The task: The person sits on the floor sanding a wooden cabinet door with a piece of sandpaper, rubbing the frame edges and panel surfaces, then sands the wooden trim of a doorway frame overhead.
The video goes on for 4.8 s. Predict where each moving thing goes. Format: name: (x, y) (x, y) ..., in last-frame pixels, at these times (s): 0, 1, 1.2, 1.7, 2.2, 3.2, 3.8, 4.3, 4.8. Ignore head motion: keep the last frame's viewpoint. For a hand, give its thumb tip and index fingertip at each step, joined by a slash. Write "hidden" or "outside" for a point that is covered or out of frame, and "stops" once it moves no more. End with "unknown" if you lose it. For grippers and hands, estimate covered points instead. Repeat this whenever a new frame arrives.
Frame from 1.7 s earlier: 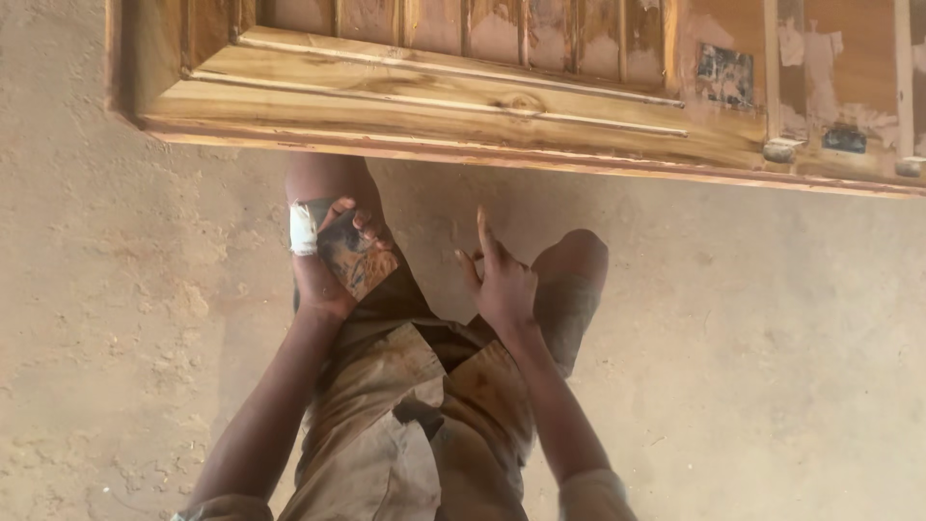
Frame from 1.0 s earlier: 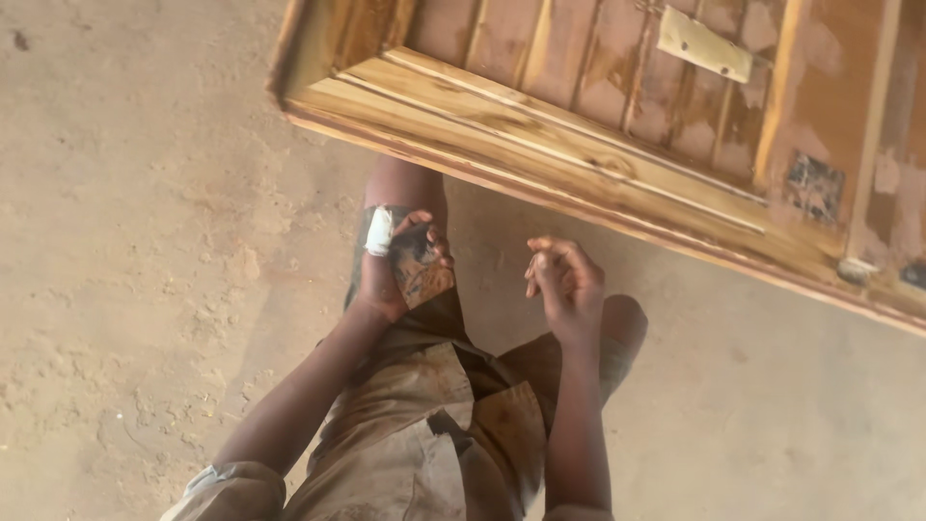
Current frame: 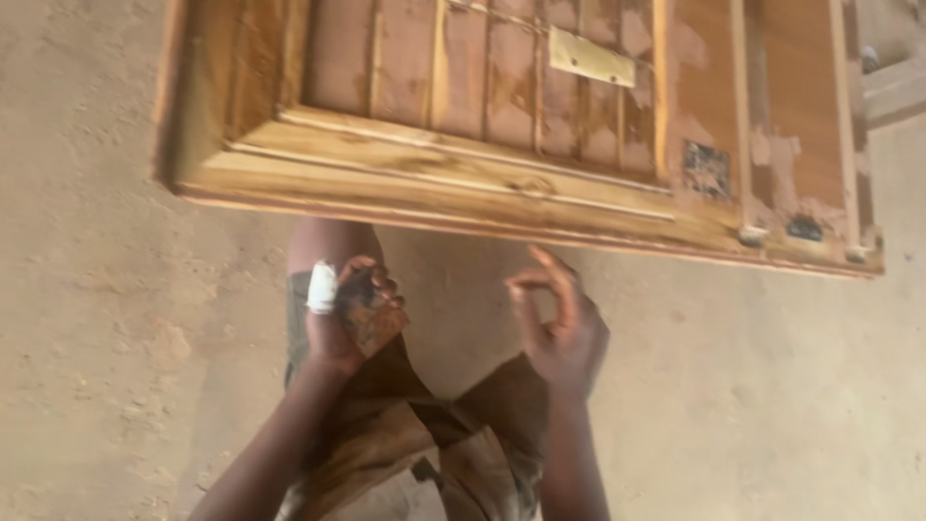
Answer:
dark metal scraper plate with brown wood filler: (372, 313) (145, 402) (132, 403) outside outside (0, 224) outside outside (28, 151)
left hand: (325, 263)/(366, 266) (36, 445)/(78, 372) (18, 445)/(53, 379) outside (247, 300)/(237, 274) outside/(29, 141) outside/(2, 131) outside outside/(10, 114)
right hand: (521, 290)/(541, 258) (434, 205)/(424, 152) (426, 221)/(414, 170) (418, 201)/(412, 168) (418, 224)/(408, 170) (410, 168)/(391, 142) (417, 172)/(393, 133) (400, 150)/(383, 107) (374, 157)/(352, 105)

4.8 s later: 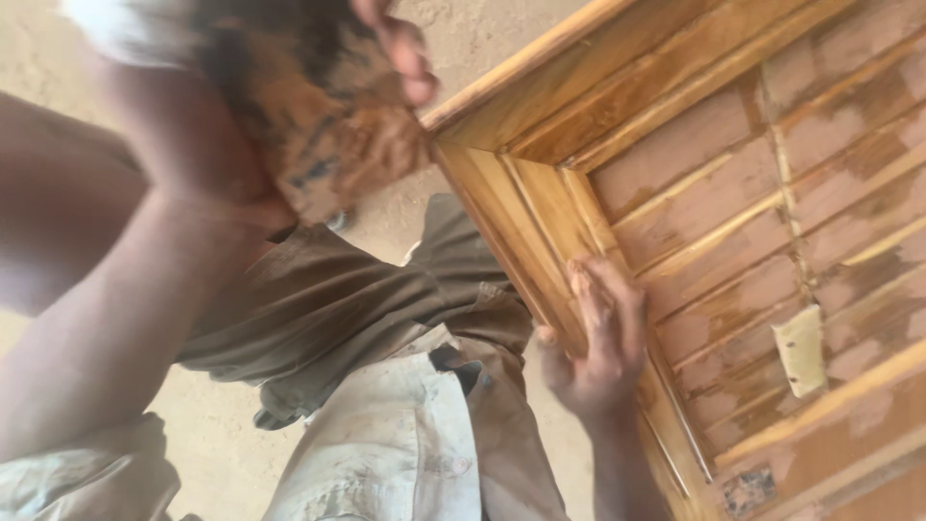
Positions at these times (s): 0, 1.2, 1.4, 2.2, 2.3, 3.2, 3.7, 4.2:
dark metal scraper plate with brown wood filler: (318, 94) (273, 89) (271, 90) (238, 96) (234, 93) (299, 96) (292, 64) (336, 86)
left hand: outside/(338, 52) outside/(283, 53) outside/(280, 62) outside/(271, 59) outside/(271, 55) (265, 11)/(350, 60) outside/(318, 2) outside/(400, 28)
right hand: (537, 321)/(570, 261) (470, 213)/(531, 126) (482, 177)/(529, 100) (445, 168)/(487, 92) (432, 189)/(462, 123) (329, 250)/(378, 145) (432, 210)/(494, 126) (417, 208)/(489, 114)

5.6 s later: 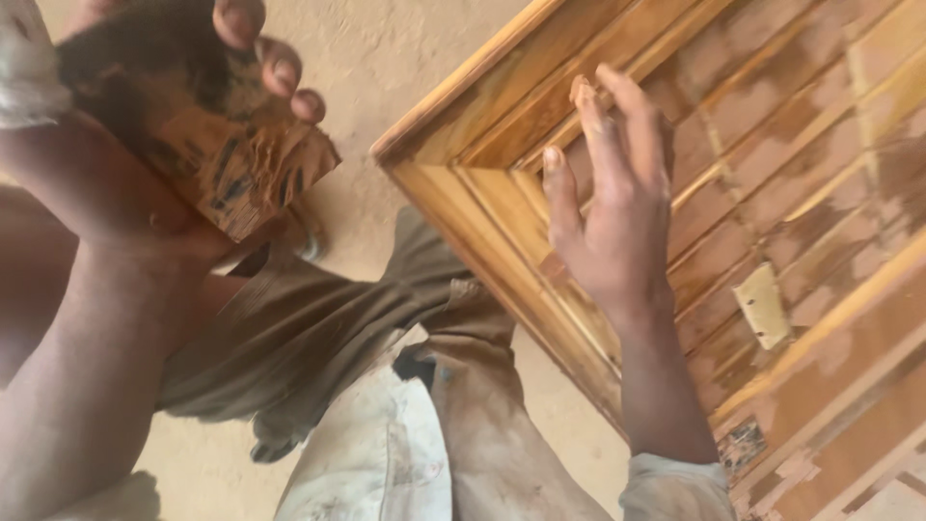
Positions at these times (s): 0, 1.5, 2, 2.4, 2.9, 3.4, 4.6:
dark metal scraper plate with brown wood filler: (200, 119) (336, 65) (305, 63) (281, 62) (252, 61) (231, 60) (259, 90)
left hand: (64, 46)/(212, 69) outside outside outside outside outside outside
right hand: (554, 154)/(581, 85) (492, 202)/(514, 110) (373, 164)/(378, 120) (379, 178)/(387, 121) (534, 111)/(577, 34) (494, 112)/(505, 72) (308, 241)/(313, 136)

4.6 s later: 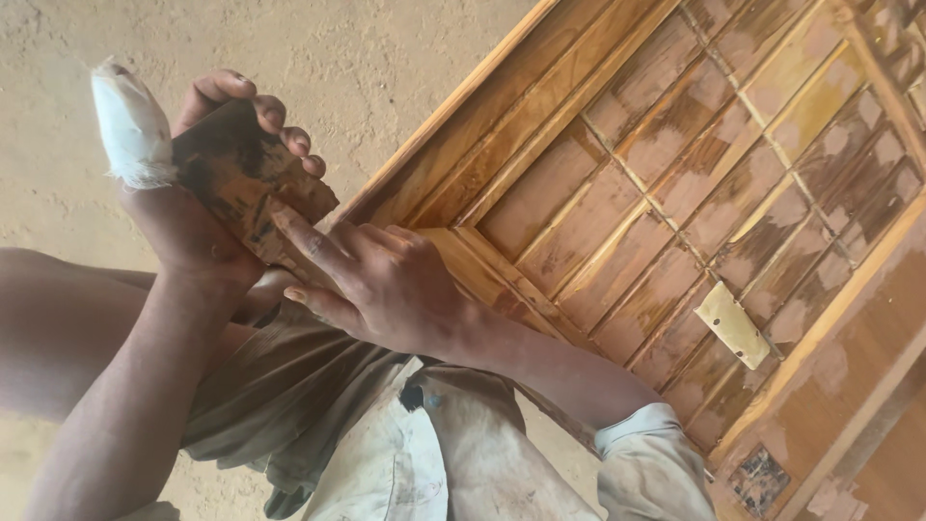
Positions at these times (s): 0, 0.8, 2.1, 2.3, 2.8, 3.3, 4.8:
dark metal scraper plate with brown wood filler: (253, 185) (217, 170) (227, 167) (228, 164) (225, 164) (228, 162) (233, 159)
left hand: (145, 113)/(234, 123) (89, 108)/(199, 119) (90, 97)/(198, 106) (91, 92)/(200, 100) (95, 97)/(199, 100) (103, 95)/(209, 100) (108, 99)/(215, 109)
right hand: (296, 299)/(294, 213) (409, 230)/(432, 165) (451, 181)/(421, 145) (428, 212)/(420, 165) (480, 182)/(476, 121) (422, 222)/(411, 174) (419, 199)/(447, 138)

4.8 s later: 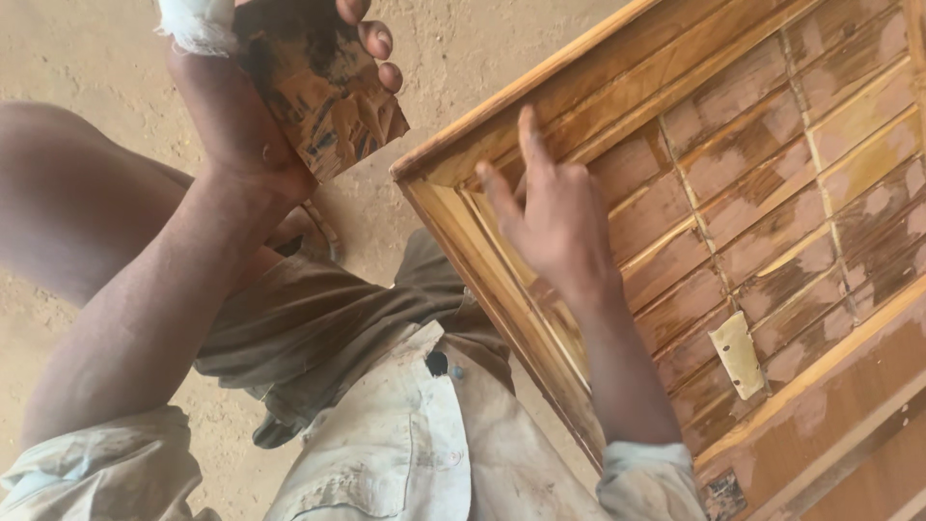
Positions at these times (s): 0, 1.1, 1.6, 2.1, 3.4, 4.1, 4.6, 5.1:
dark metal scraper plate with brown wood filler: (321, 84) (345, 88) (311, 95) (279, 101) (274, 99) (250, 114) (252, 105) (251, 98)
left hand: outside/(318, 26) outside/(353, 10) (219, 0)/(308, 30) (171, 21)/(273, 58) outside/(251, 37) (159, 42)/(229, 67) (162, 23)/(240, 53) (151, 5)/(246, 48)
right hand: (482, 171)/(520, 115) (382, 218)/(411, 109) (443, 184)/(470, 118) (622, 77)/(643, 31) (644, 89)/(638, 51) (676, 98)/(671, 43) (711, 84)/(674, 43) (703, 72)/(659, 43)

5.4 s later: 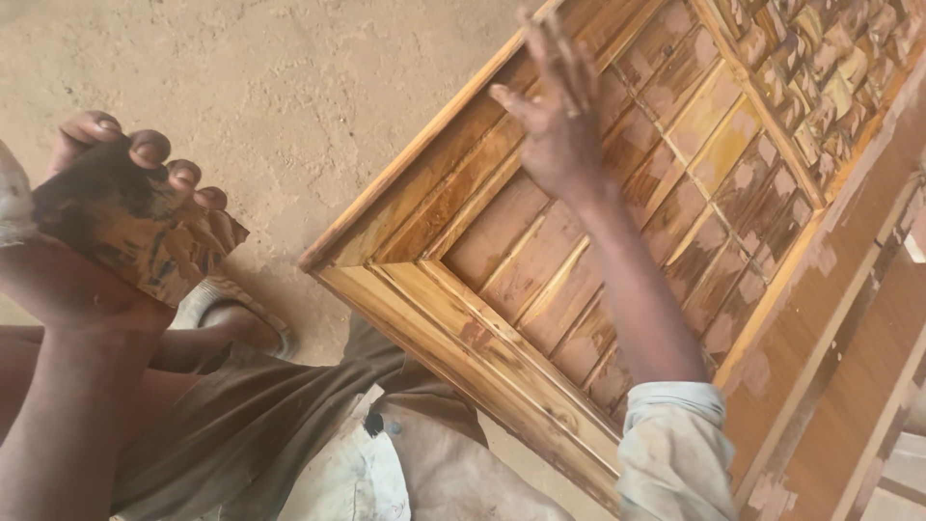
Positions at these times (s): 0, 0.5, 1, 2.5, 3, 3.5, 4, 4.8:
dark metal scraper plate with brown wood filler: (137, 220) (143, 214) (212, 184) (159, 209) (160, 206) (159, 201) (129, 224) (185, 169)
left hand: outside/(107, 176) (14, 162)/(111, 173) (73, 99)/(186, 111) outside/(126, 164) (2, 149)/(125, 158) outside/(126, 157) (5, 184)/(108, 180) (29, 92)/(145, 95)
right hand: (542, 93)/(505, 88) (548, 86)/(511, 68) (317, 249)/(294, 191) (546, 105)/(506, 83) (528, 91)/(504, 86) (575, 95)/(538, 62) (570, 85)/(543, 45) (408, 132)/(400, 87)

